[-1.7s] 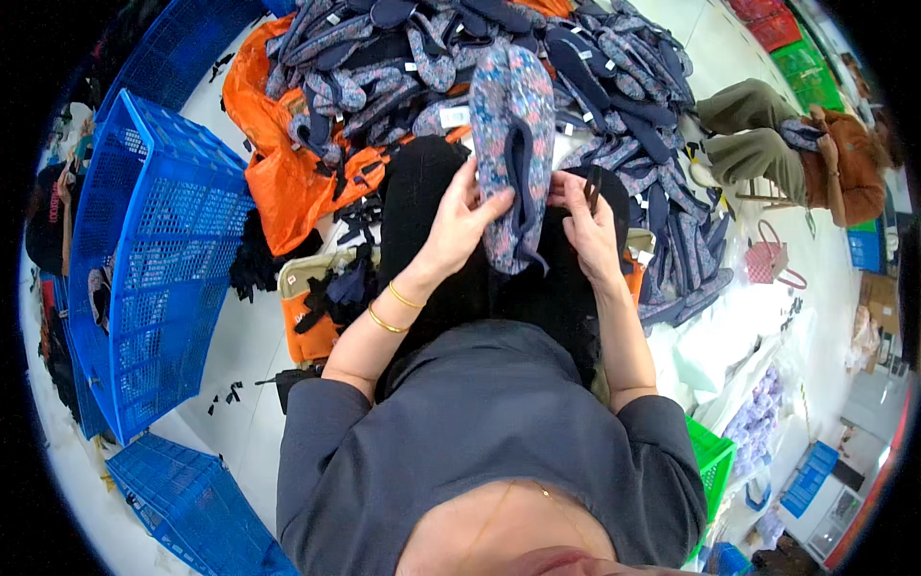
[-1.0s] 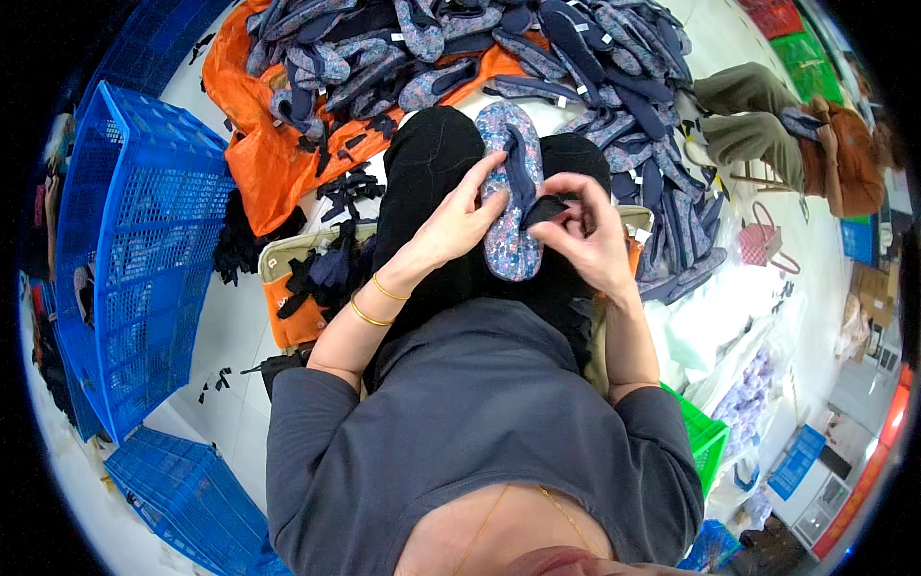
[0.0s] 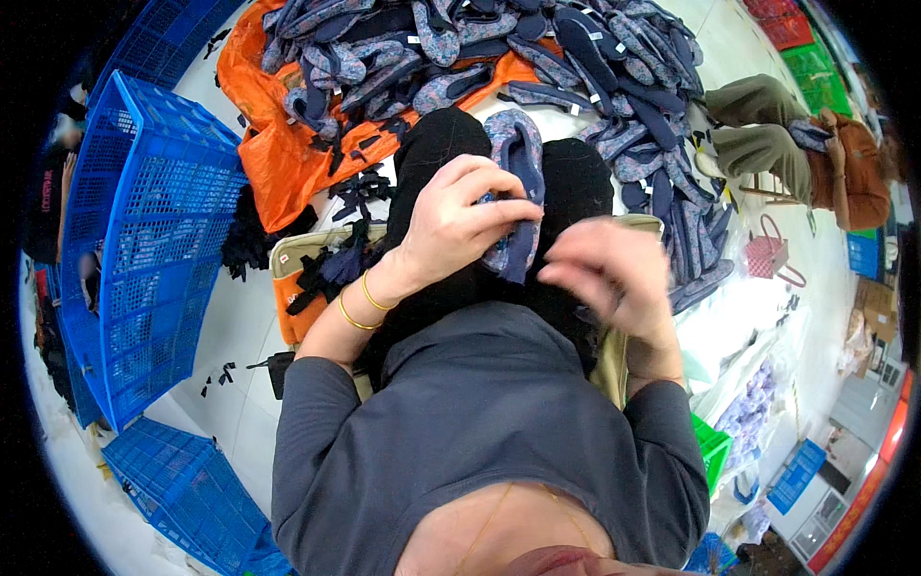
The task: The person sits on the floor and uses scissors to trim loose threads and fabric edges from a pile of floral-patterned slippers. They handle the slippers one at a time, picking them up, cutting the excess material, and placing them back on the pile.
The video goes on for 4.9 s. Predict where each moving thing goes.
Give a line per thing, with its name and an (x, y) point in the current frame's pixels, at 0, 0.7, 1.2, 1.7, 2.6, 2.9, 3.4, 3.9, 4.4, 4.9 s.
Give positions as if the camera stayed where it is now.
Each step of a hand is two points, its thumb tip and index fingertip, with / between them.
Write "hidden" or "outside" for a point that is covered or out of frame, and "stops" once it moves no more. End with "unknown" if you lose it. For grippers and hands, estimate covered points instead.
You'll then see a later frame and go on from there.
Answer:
small dark thread-snip scissors: (612, 285) (531, 260) (556, 254) (519, 235) (580, 242) (571, 227) (564, 228) (594, 169) (624, 189) (647, 167)
floral slipper with navy sole: (514, 194) (510, 187) (505, 193) (505, 193) (511, 192) (522, 179) (531, 176) (515, 197) (516, 196) (522, 207)
left hand: (507, 221)/(535, 208) (492, 231)/(500, 215) (482, 254)/(502, 235) (489, 270)/(506, 253) (525, 250)/(505, 201) (495, 171)/(501, 173) (511, 162)/(520, 144) (496, 156)/(517, 147) (501, 157)/(516, 148) (517, 165)/(525, 162)
right hand: (546, 279)/(556, 250) (500, 270)/(507, 248) (548, 276)/(560, 225) (522, 252)/(522, 220) (555, 237)/(564, 218) (557, 218)/(523, 220) (528, 222)/(535, 200) (586, 183)/(590, 155) (597, 183)/(615, 153) (615, 153)/(605, 159)

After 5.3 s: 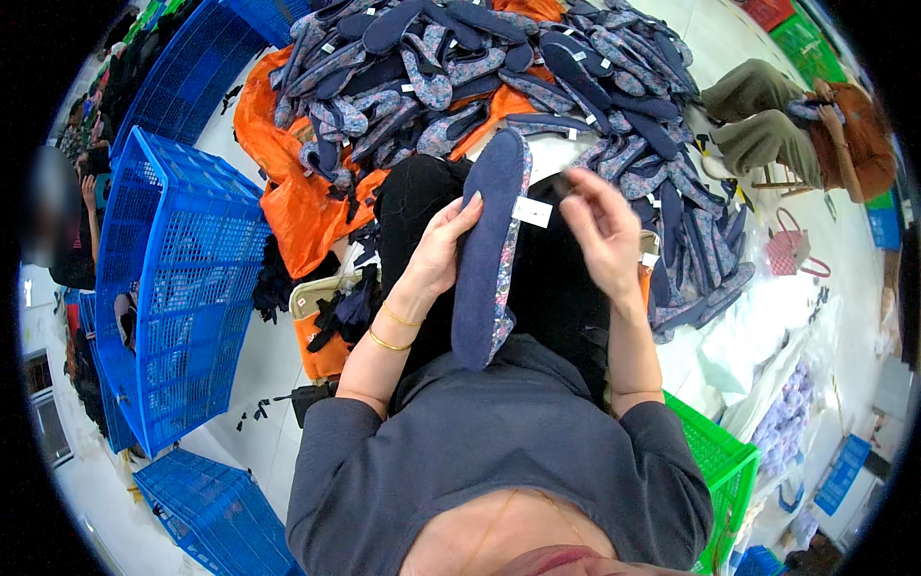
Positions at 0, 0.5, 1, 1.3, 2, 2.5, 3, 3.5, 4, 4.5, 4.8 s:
small dark thread-snip scissors: (570, 192) (550, 201) (606, 221) (691, 245) (664, 223) (609, 169) (573, 193) (590, 187) (605, 188) (568, 190) (559, 217)
floral slipper with navy sole: (491, 245) (491, 256) (418, 126) hidden hidden hidden hidden hidden hidden hidden hidden
floral slipper with navy sole: hidden hidden hidden (656, 260) (642, 199) (541, 156) (508, 232) (511, 237) (512, 230) (508, 217) (507, 222)
left hand: (476, 199)/(497, 198) (480, 206)/(503, 209) (398, 65)/(415, 77) (392, 63)/(392, 52) (510, 108)/(511, 98) (511, 177)/(520, 149) (484, 255)/(499, 238) (521, 221)/(522, 203) (524, 197)/(516, 179) (516, 166)/(523, 152) (515, 172)/(524, 161)
right hand: (565, 205)/(570, 176) (537, 208)/(544, 187) (581, 221)/(587, 195) (685, 244)/(681, 249) (658, 226)/(669, 219) (582, 168)/(582, 143) (535, 206)/(528, 196) (550, 190)/(545, 195) (572, 182)/(573, 178) (559, 210)/(565, 182) (550, 240)/(557, 206)

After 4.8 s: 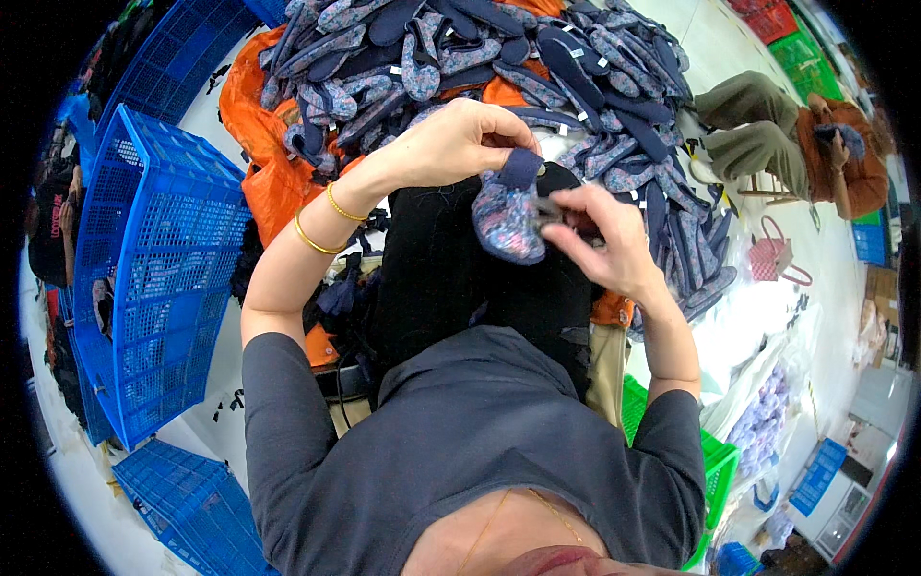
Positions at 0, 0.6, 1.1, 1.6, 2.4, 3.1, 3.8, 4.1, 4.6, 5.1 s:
small dark thread-snip scissors: (558, 215) (566, 245) (538, 281) (576, 218) (559, 187) (576, 210) (537, 222) (545, 216) (537, 244) (529, 271)
floral slipper with navy sole: (508, 217) (513, 233) (511, 245) (511, 222) (507, 226) (507, 240) (504, 244) (503, 241) (554, 149) (473, 192)
left hand: (517, 166)/(526, 155) (513, 190)/(537, 200) (514, 199)/(538, 210) (533, 161)/(538, 153) (548, 170)/(558, 157) (514, 227)/(505, 205) (496, 243)/(501, 223) (498, 235)/(504, 223) (519, 269)/(531, 260) (471, 197)/(490, 180)
right hand: (548, 237)/(558, 204) (557, 264)/(568, 233) (538, 289)/(544, 262) (565, 229)/(574, 207) (537, 203)/(541, 177) (563, 219)/(563, 204) (522, 239)/(534, 216) (534, 222)/(541, 211) (598, 200)/(530, 184) (489, 263)/(514, 221)

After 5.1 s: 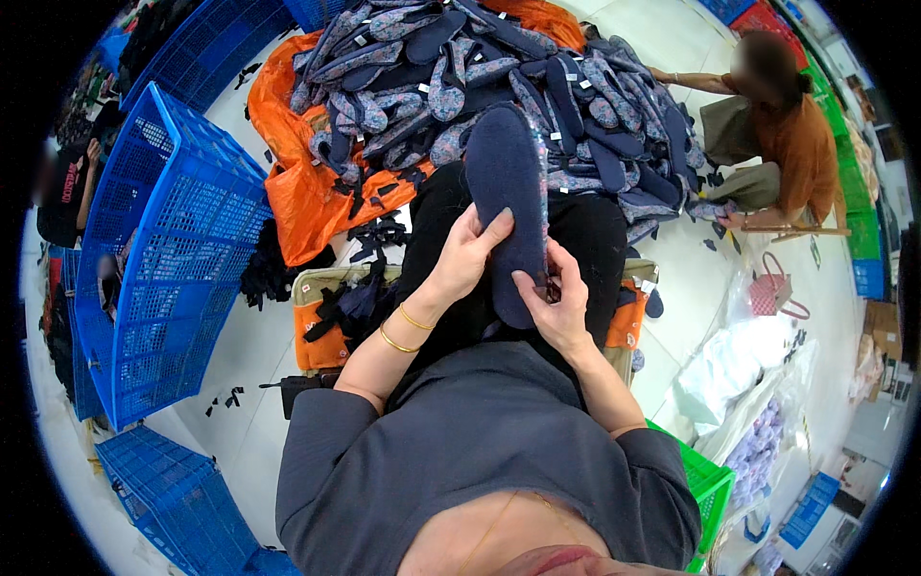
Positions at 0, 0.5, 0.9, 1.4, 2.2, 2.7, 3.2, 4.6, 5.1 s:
small dark thread-snip scissors: (551, 287) (574, 237) (585, 223) (597, 208) (653, 218) (578, 258) (585, 233) (583, 192) (673, 228)
floral slipper with navy sole: (508, 209) (523, 218) (545, 237) (524, 230) hidden hidden hidden hidden hidden
floral slipper with navy sole: hidden hidden hidden hidden (645, 185) (572, 165) (528, 247) (543, 224) (555, 219)
left hand: (504, 214)/(521, 200) (519, 230)/(523, 211) (532, 239)/(531, 218) (530, 166)/(530, 162) (523, 160)/(529, 141) (572, 197)/(571, 170) (553, 215)/(553, 205) (568, 180)/(575, 169) (556, 159)/(543, 154)
right hand: (514, 277)/(540, 240) (540, 228)/(562, 197) (557, 241)/(554, 213) (579, 205)/(559, 208) (656, 193)/(652, 200) (606, 213)/(584, 203) (556, 242)/(556, 213) (565, 203)/(583, 191) (623, 272)/(597, 246)

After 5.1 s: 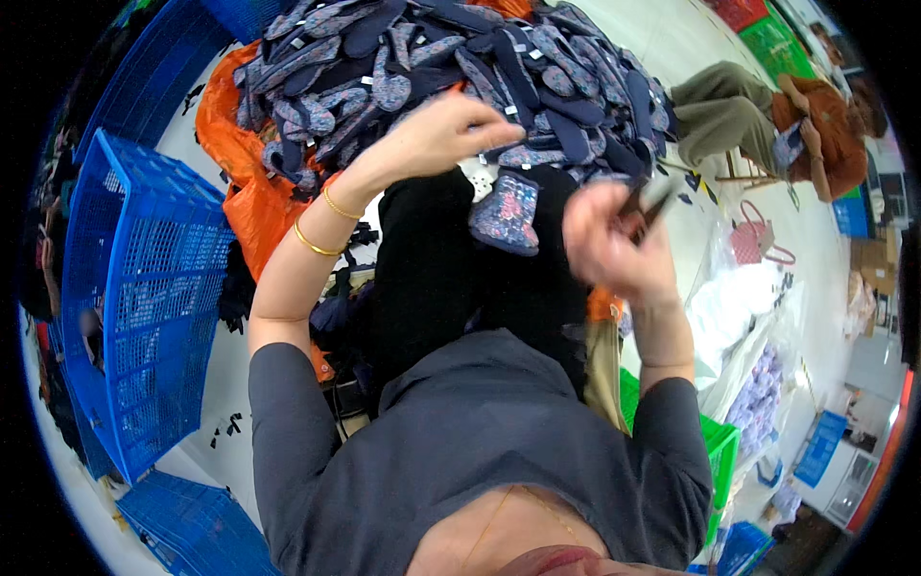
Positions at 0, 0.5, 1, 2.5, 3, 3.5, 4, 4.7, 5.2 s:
small dark thread-snip scissors: (643, 206) (663, 442) (612, 179) (548, 204) (569, 195) (633, 158) (623, 151) (595, 133) (594, 175)
floral slipper with navy sole: (505, 213) (486, 146) (501, 169) (492, 260) (493, 258) outside hidden hidden hidden
floral slipper with navy sole: hidden hidden hidden (569, 133) (569, 133) (569, 133) (558, 131) (450, 108) (497, 182)
left hand: (505, 138)/(491, 134) (375, 136)/(394, 116) (429, 208)/(464, 191) (464, 202)/(487, 202) (473, 205)/(493, 208) (341, 53)/(350, 44) (418, 118)/(428, 110) (443, 102)/(438, 70) (488, 203)/(483, 169)
right hand: (591, 263)/(558, 235) (672, 524)/outside (589, 166)/(581, 154) (523, 218)/(537, 187) (545, 190)/(552, 183) (618, 152)/(618, 156) (564, 146)/(572, 159) (547, 137)/(547, 126) (540, 181)/(550, 150)

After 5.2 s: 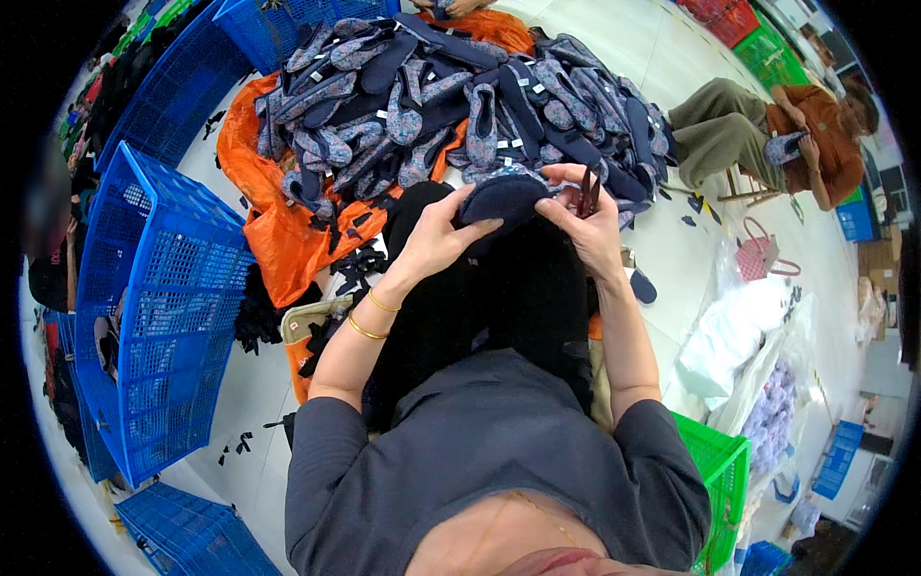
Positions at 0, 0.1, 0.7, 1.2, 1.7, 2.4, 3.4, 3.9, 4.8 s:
small dark thread-snip scissors: (589, 194) (582, 197) (585, 212) (516, 216) (537, 225) (561, 203) (501, 169) (480, 179) hidden
floral slipper with navy sole: (504, 206) (500, 204) (477, 209) (460, 203) (461, 201) (510, 208) (483, 212) (482, 214) (497, 156)
left hand: (496, 224)/(491, 194) (495, 226)/(490, 196) (478, 221)/(474, 197) (462, 212)/(455, 185) (464, 216)/(458, 188) (486, 219)/(484, 187) (446, 181)/(460, 180) (442, 182)/(456, 185) (446, 154)/(443, 134)
right hand: (540, 202)/(549, 174) (539, 198)/(546, 182) (566, 203)/(565, 186) (514, 220)/(518, 207) (513, 204)/(519, 201) (557, 186)/(548, 182) (486, 194)/(514, 168) (479, 195)/(492, 166) (573, 216)/(583, 197)

